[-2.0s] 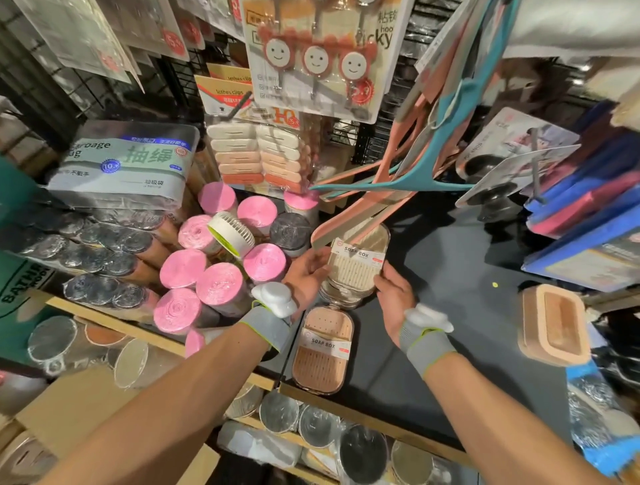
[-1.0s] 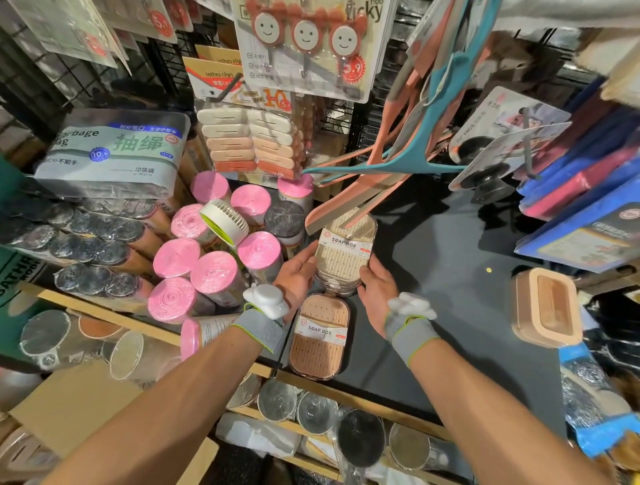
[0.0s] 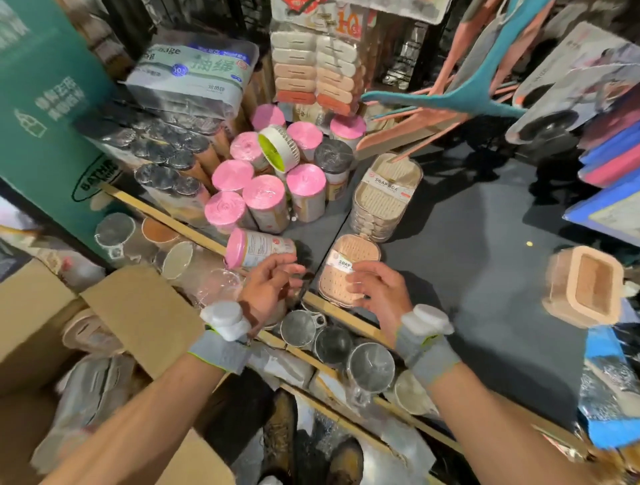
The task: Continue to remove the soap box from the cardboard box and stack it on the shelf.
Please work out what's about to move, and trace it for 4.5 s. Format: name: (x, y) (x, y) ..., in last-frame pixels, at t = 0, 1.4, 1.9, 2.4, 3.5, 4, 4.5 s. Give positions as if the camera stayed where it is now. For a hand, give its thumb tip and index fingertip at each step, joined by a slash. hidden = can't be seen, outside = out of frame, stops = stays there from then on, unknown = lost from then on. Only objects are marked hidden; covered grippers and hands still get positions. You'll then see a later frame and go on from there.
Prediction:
pink labeled soap box: hidden (148, 421) (151, 421) (154, 421) (169, 372) (183, 371) (176, 377)
pink labeled soap box: hidden hidden hidden hidden (161, 413) (154, 418) (146, 424)
left hand: (290, 269)/(297, 262) (111, 431)/(118, 421) unknown
right hand: (358, 274)/(352, 269) (142, 400)/(135, 397) (164, 403)/(153, 407) (160, 413)/(155, 412) (183, 374)/(186, 372) (194, 371)/(199, 369) (188, 380)/(193, 376)

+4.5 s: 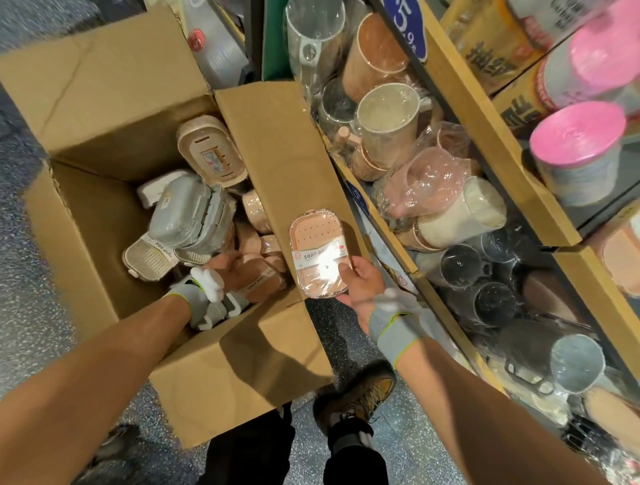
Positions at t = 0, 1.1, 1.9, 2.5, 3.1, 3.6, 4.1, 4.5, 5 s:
pink labeled soap box: (320, 254) (573, 302) outside outside hidden hidden hidden hidden hidden
pink labeled soap box: (255, 279) (578, 293) outside outside outside outside outside outside outside
left hand: (241, 269)/(240, 257) (542, 215)/(533, 222) outside outside outside outside outside outside outside
right hand: (337, 265)/(335, 261) (587, 326)/(583, 298) outside outside outside outside outside outside outside

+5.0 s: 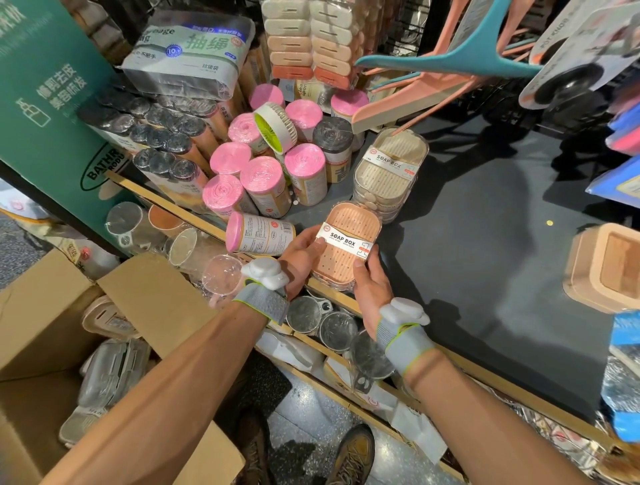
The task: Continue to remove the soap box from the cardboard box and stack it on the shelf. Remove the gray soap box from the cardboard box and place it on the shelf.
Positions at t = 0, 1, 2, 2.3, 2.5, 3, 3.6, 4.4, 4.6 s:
gray soap box with orange sticker: (102, 372) (102, 372) (95, 375) (98, 370) (102, 369) (100, 366) (139, 378) (163, 387) (162, 387)
left hand: (323, 241)/(327, 230) (194, 343)/(199, 334) (92, 387)/(75, 404) (100, 377)/(68, 396) (105, 375)/(73, 397) (91, 378)/(92, 388) (125, 427)/(127, 403) (128, 392)/(127, 394) (123, 392)/(122, 395)
right hand: (351, 259)/(363, 235) (257, 336)/(247, 337) (134, 369)/(118, 373) (140, 369)/(128, 373) (143, 368)/(135, 370) (132, 372)/(136, 371) (101, 374)/(137, 355) (140, 381)/(164, 363) (133, 383)/(162, 364)

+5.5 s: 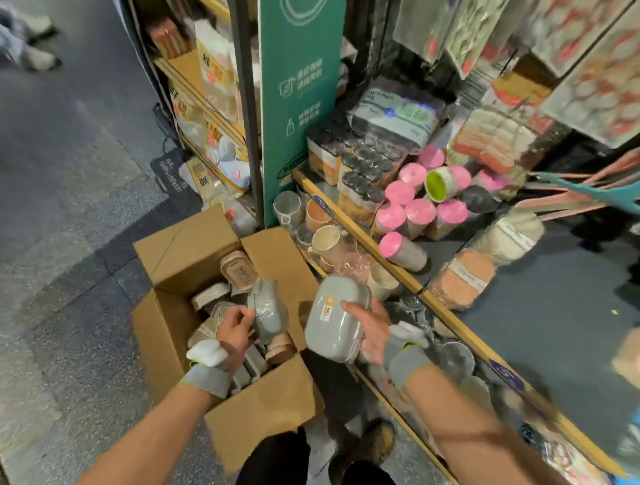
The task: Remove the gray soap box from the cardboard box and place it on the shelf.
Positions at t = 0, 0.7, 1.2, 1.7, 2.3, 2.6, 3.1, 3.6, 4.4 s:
gray soap box with orange sticker: (337, 318) (599, 359) outside outside outside outside outside outside (600, 356)
gray soap box: (266, 310) (456, 285) (611, 294) (612, 287) (616, 303) outside (606, 356) (615, 375) (564, 347)
left hand: (252, 311)/(252, 317) (418, 291)/(433, 297) (554, 275)/(636, 293) (588, 250)/(616, 274) outside outside (638, 309)/(573, 297) outside/(608, 310) (577, 334)/(568, 328)
right hand: (337, 301)/(348, 293) outside/(565, 320) outside outside outside outside outside outside (637, 348)/(584, 351)

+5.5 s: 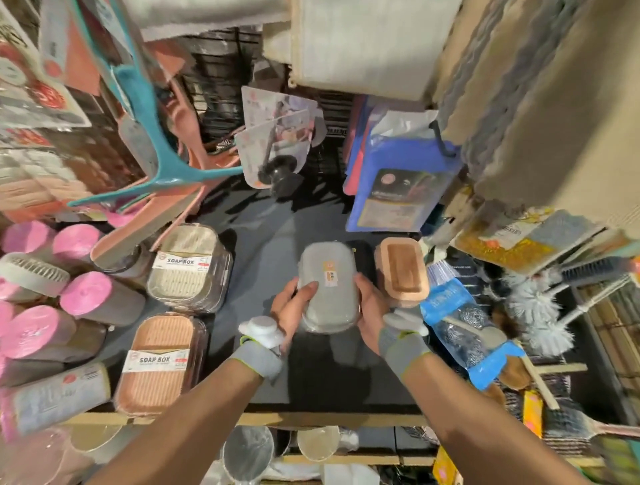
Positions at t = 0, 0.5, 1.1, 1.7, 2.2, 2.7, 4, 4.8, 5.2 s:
gray soap box with orange sticker: (329, 284) (334, 277) (352, 261) (352, 259) (359, 257) stops
gray soap box: (324, 318) (328, 310) (348, 292) (350, 293) (349, 287) stops
left hand: (322, 281)/(317, 273) (341, 298)/(329, 277) (359, 276)/(351, 266) (352, 269)/(344, 267) (340, 285)/(337, 291) (248, 389)/(254, 382) outside outside outside
right hand: (352, 273)/(338, 271) (386, 265)/(384, 257) (407, 285)/(410, 278) (405, 287)/(412, 276) (412, 315)/(428, 305) (325, 360)/(319, 352) outside outside outside

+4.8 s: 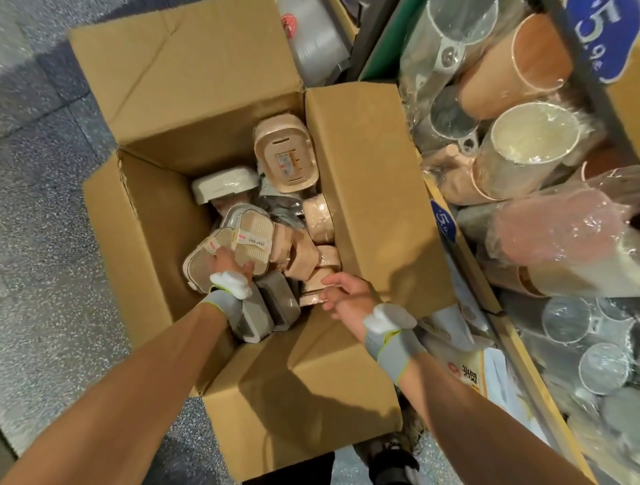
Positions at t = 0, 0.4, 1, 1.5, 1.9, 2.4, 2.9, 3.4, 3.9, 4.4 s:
beige labeled soap box: (208, 260) (218, 260) (304, 292) (313, 294) (313, 296) (316, 301) (361, 311) (525, 380) outside outside
beige labeled soap box: (253, 240) (253, 240) (253, 240) (244, 259) (246, 257) (248, 262) (281, 271) (534, 408) outside hidden
left hand: (249, 262)/(227, 255) (237, 259)/(236, 260) (281, 315)/(280, 300) (225, 252)/(218, 237) (229, 271)/(216, 248) (220, 268)/(216, 255) (247, 258)/(235, 248) (373, 318)/(377, 312) (634, 407)/(621, 390) outside
right hand: (329, 290)/(321, 282) (327, 290)/(319, 285) (317, 295)/(321, 279) (324, 297)/(331, 282) (322, 299)/(329, 282) (326, 304)/(331, 286) (370, 308)/(376, 288) (518, 367)/(520, 338) outside outside

